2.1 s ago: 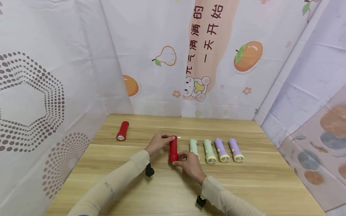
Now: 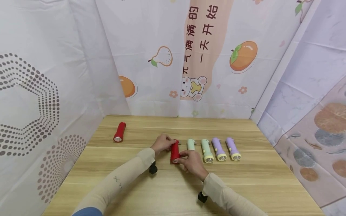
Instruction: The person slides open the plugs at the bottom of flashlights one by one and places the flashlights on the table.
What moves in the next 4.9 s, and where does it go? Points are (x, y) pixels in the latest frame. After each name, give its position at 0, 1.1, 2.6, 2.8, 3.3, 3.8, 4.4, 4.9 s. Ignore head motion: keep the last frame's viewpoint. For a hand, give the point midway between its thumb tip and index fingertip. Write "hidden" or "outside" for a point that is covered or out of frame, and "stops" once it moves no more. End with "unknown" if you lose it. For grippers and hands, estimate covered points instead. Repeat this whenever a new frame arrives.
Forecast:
left hand: (173, 143) (162, 163) (126, 144) (118, 140) (106, 135) (108, 133) (109, 129) (111, 129)
right hand: (175, 159) (176, 160) (150, 162) (146, 161) (137, 158) (128, 158) (119, 155) (117, 150)

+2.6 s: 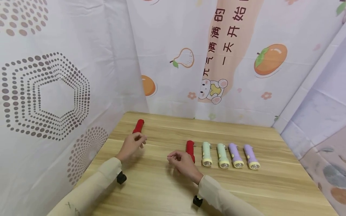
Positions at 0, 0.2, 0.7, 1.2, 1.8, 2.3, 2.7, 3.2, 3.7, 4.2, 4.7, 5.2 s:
left hand: (144, 140) (137, 135) (127, 130) (129, 128) (130, 125) (131, 124) (133, 123) (134, 123) (137, 125) (137, 125) (134, 121) (134, 121)
right hand: (166, 160) (162, 158) (154, 154) (145, 153) (137, 150) (136, 145) (135, 143) (135, 140) (136, 137) (136, 134) (136, 135) (136, 138)

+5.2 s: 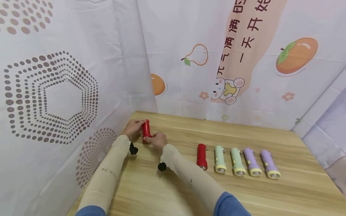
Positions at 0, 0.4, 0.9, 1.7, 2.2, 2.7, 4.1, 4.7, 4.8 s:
red flashlight: (146, 131) (150, 132) (155, 140) (166, 153) (168, 155) (169, 157) (170, 167) stops
left hand: (143, 122) (147, 123) (151, 130) (162, 142) (165, 145) (167, 146) (167, 163) (168, 158) (168, 158)
right hand: (145, 140) (148, 143) (153, 152) (165, 166) (167, 169) (168, 170) (168, 176) stops

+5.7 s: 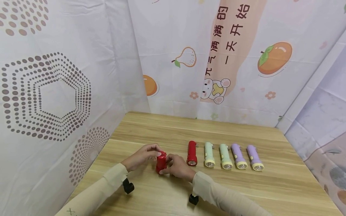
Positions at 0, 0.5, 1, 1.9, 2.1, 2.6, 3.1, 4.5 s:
red flashlight: (161, 163) (161, 163) (161, 162) (162, 163) (162, 163) (161, 159) (163, 154) (172, 152)
left hand: (160, 155) (161, 155) (162, 155) (161, 159) (161, 159) (160, 153) (163, 145) (172, 142)
right hand: (160, 171) (160, 170) (159, 169) (159, 170) (159, 172) (159, 171) (162, 167) (170, 163)

